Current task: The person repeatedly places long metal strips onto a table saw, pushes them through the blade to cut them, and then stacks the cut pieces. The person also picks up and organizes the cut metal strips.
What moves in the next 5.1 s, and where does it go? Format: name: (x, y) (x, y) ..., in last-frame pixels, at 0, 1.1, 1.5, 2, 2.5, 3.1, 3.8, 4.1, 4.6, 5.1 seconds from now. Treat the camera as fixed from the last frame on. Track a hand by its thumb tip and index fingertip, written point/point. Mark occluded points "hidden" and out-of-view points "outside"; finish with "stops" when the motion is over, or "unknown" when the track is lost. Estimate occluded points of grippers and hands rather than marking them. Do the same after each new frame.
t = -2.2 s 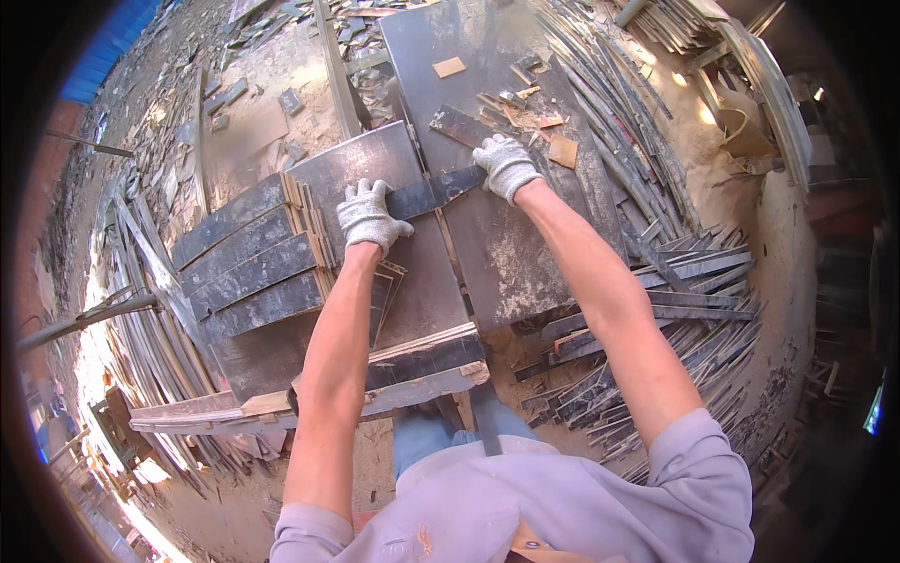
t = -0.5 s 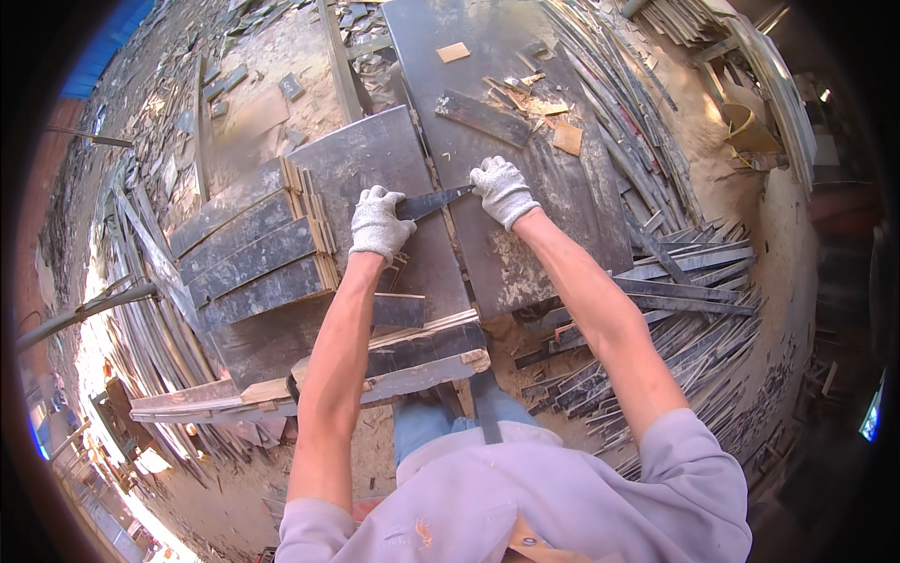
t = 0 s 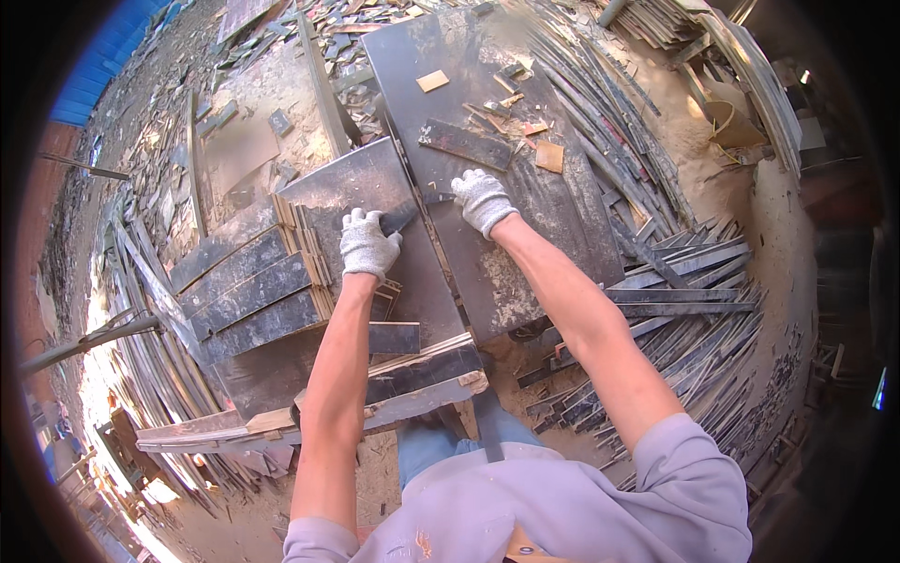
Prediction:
narrow black plywood strip: (405, 214) (569, 334) (625, 422) hidden hidden hidden hidden hidden hidden hidden
short dark plywood rectangle: (392, 338) (392, 338) (392, 338) (392, 338) (369, 349) (535, 346) (555, 424) (631, 415) (751, 535) hidden
worn dark plywood offcut: (467, 145) (617, 348) (664, 437) hidden hidden hidden hidden hidden hidden hidden
small stack of plywood offcuts: (382, 301) (382, 301) (382, 301) (382, 301) (382, 301) (387, 315) (522, 441) (576, 446) (620, 464) (634, 449)
left hand: (395, 238)/(381, 218) (574, 354)/(558, 323) (621, 429)/(616, 404) (415, 433)/(403, 416) (348, 418)/(326, 404) (400, 338)/(387, 315) (576, 494)/(577, 471) (640, 497)/(645, 470) (675, 489)/(670, 473) (678, 470)/(675, 452)
right hand: (460, 200)/(460, 191) (587, 396)/(589, 369) (628, 436)/(621, 427) (787, 451)/(785, 440) (392, 384)/(400, 346) (548, 400)/(541, 379) (589, 519)/(595, 475) (671, 486)/(673, 455) (737, 540)/(737, 533) (667, 520)/(681, 465)

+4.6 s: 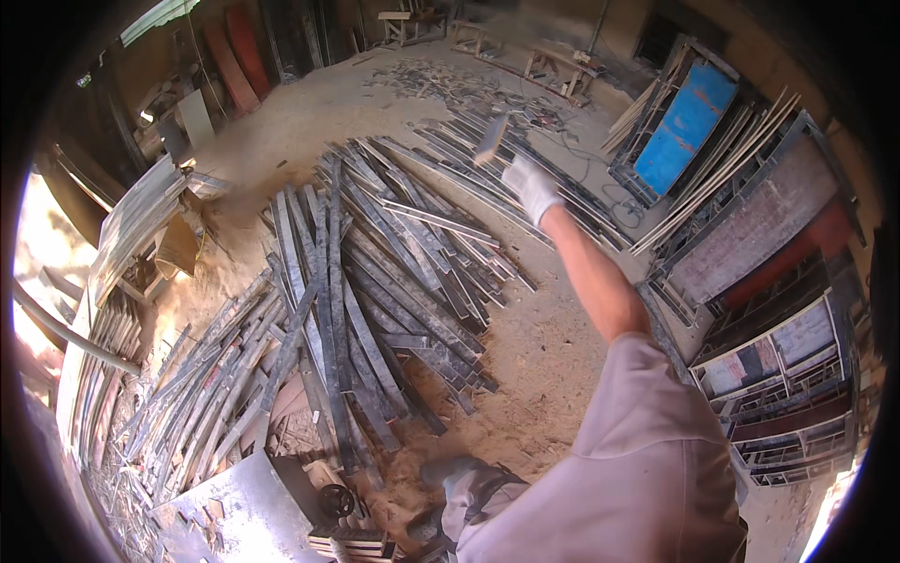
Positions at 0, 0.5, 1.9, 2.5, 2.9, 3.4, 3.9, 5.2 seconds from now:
small stack of plywood offcuts: (352, 543) (337, 531) hidden hidden hidden hidden hidden hidden
left hand: (323, 537)/(327, 520) outside/(299, 535) outside outside outside outside outside outside
right hand: (492, 184)/(484, 186) outside/(312, 517) (326, 531)/(324, 520) outside outside outside outside outside

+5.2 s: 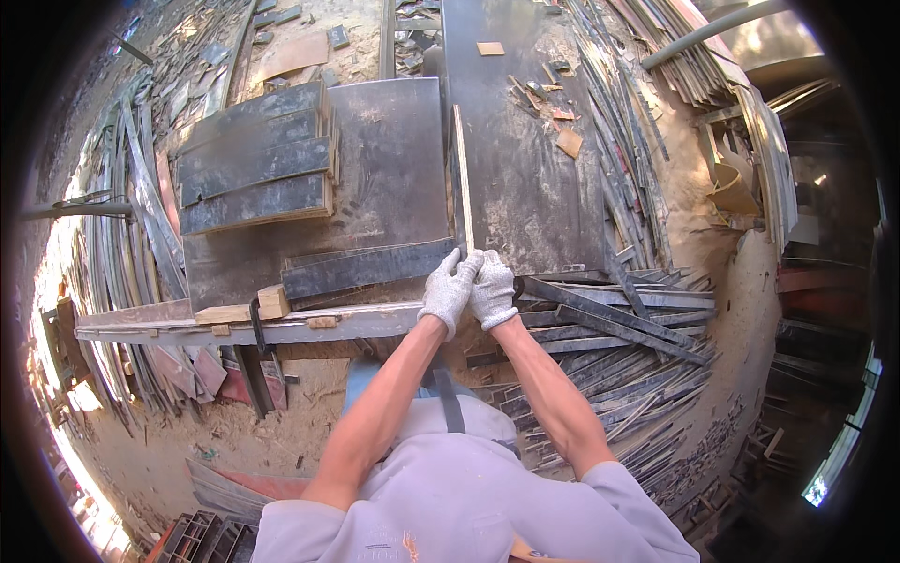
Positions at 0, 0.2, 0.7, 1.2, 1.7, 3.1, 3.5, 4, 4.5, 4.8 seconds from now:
bundle of black plywood strips: (371, 267) (371, 267) (371, 267) (371, 267) (371, 267) (369, 292) (379, 288) (357, 270) (336, 286) (306, 315)
chipped black plywood strip: (463, 190) (460, 188) (456, 186) (455, 177) (524, 192) (367, 281) hidden hidden hidden hidden
left hand: (478, 256)/(456, 252) (474, 253)/(458, 250) (470, 252)/(450, 249) (470, 233)/(451, 232) (513, 292)/(503, 270) (317, 317)/(319, 270) (316, 305)/(325, 270) (287, 288)/(274, 247) (265, 315)/(236, 260) (224, 368)/(181, 286)
right hand: (462, 266)/(468, 259) (459, 263)/(466, 259) (454, 261)/(458, 255) (456, 243)/(460, 241) (506, 308)/(496, 287) (444, 298)/(429, 248) (450, 305)/(442, 264) (435, 280)/(443, 233) (429, 312)/(444, 259) (410, 336)/(426, 283)

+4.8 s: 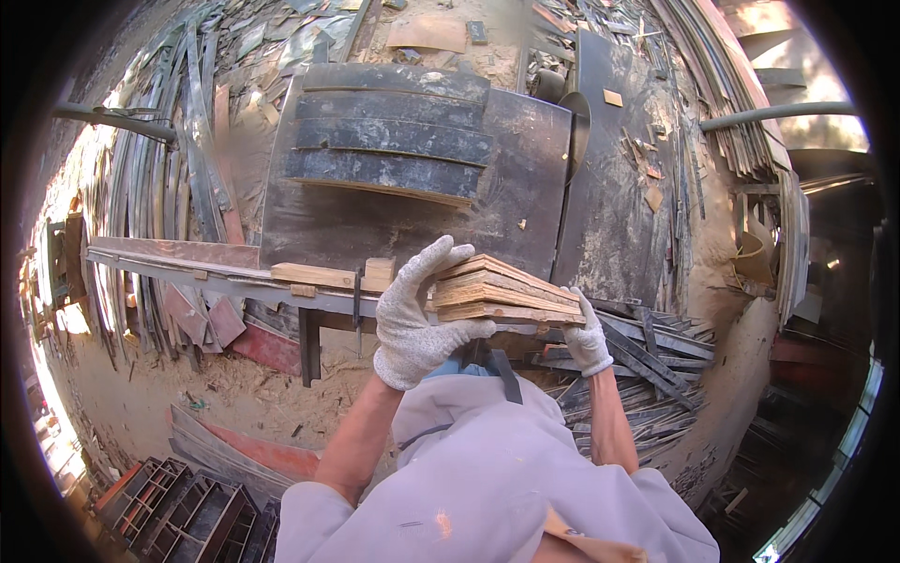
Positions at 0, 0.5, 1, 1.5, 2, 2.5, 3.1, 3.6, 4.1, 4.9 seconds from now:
bundle of black plywood strips: (506, 294) (500, 299) (437, 224) (400, 169) (404, 165) (401, 127) (403, 81) (404, 55) (439, 71) (430, 73)
left hand: (497, 336)/(451, 239) (477, 359)/(423, 225) (344, 213)/(323, 188) (303, 144)/(292, 151) (309, 131)/(297, 140) (307, 103)/(294, 122) (316, 64)/(301, 81) (318, 39)/(305, 47) (409, 57)/(397, 48) (453, 49)/(433, 55)
right hand: (566, 328)/(573, 286) (560, 304)/(560, 257) (539, 269)/(552, 234) (476, 180)/(487, 173) (482, 168)/(496, 165) (473, 133)/(496, 138) (478, 78)/(496, 86) (481, 49)/(501, 63) (489, 58)/(503, 59) (499, 180)/(481, 182)

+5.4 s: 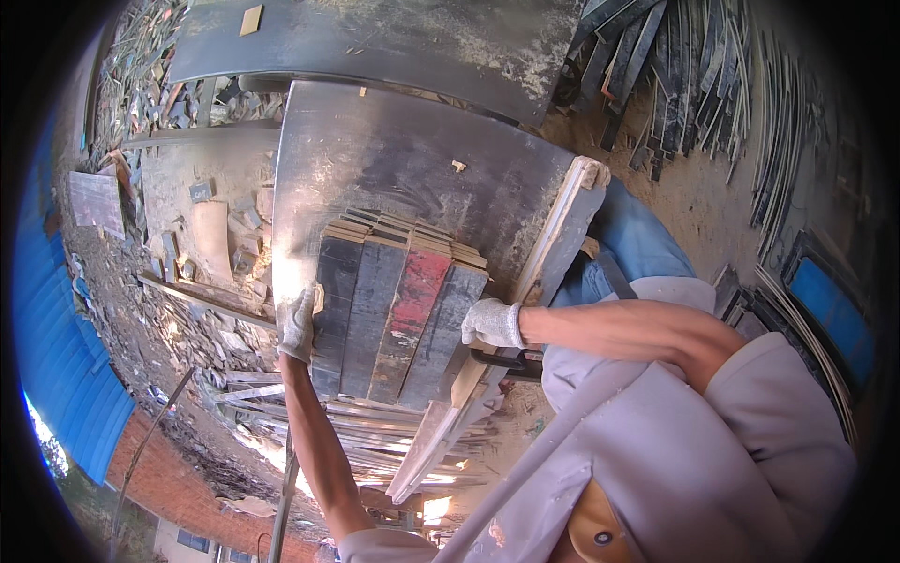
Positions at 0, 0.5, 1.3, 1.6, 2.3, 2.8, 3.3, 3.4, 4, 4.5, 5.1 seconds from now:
bundle of black plywood strips: (332, 310) (373, 266) (387, 228) (387, 228) (387, 228) (387, 228) hidden hidden hidden hidden hidden
left hand: (306, 289)/(311, 286) (407, 301)/(366, 307) (445, 276)/(396, 289) (462, 259)/(403, 267) (464, 259)/(409, 261) (452, 272)/(397, 290) (454, 285)/(412, 298) (456, 296)/(421, 306) (711, 245)/(697, 229) (760, 224)/(755, 216) (767, 187)/(759, 179)
right hand: (465, 342)/(456, 338) (556, 302)/(540, 286) (558, 275)/(533, 247) (553, 270)/(526, 246) (537, 255)/(519, 231) (530, 247)/(517, 233) (550, 249)/(533, 226) (596, 244)/(584, 228) (758, 243)/(752, 248) (789, 246)/(787, 250) (795, 244)/(790, 248)

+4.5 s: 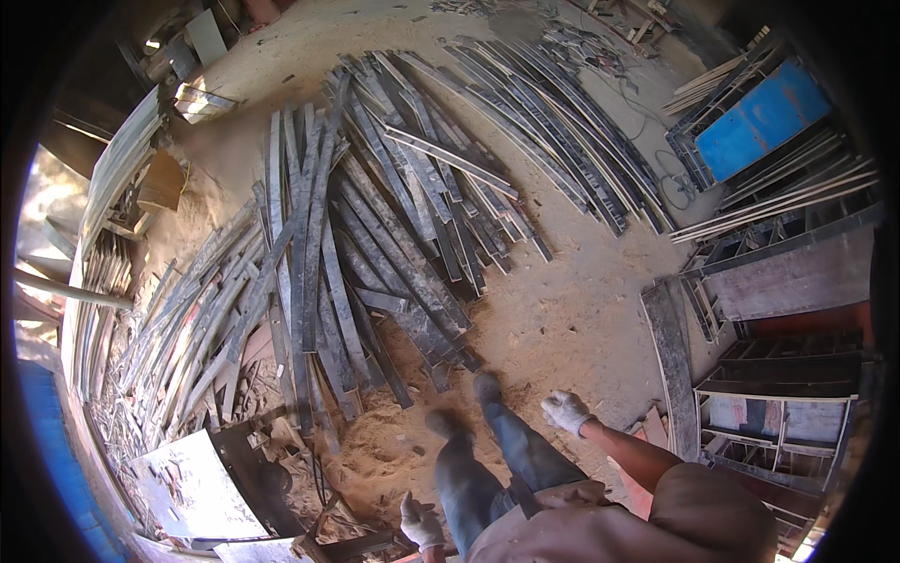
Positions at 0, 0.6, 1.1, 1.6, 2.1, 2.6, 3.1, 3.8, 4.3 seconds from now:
long dark plywood slat: (260, 289) (260, 289) (260, 289) (260, 289) (260, 289) (319, 249) (311, 232) (331, 219) (308, 231)
pair of long grey slats: (311, 211) (311, 211) (311, 211) (311, 211) (311, 211) (311, 211) (327, 208) (319, 184) (319, 184)
long wide blue-grey slat: hidden hidden (278, 203) (278, 203) (278, 203) (278, 203) (278, 203) (279, 237) (284, 247)
left hand: (414, 500)/(410, 491) (422, 421)/(417, 416) (465, 270)/(455, 270) (324, 281)/(304, 283) (264, 262)/(245, 255) (314, 268)/(302, 270) (318, 258)/(316, 266) (290, 267)/(279, 279) (288, 272)/(285, 283)
right hand: (543, 404)/(546, 409) (587, 338)/(590, 347) (575, 249)/(579, 254) (518, 201)/(522, 205) (382, 197)/(386, 200) (338, 216)/(342, 219) (322, 219)/(329, 227) (326, 224)/(338, 227) (274, 250)/(273, 249)

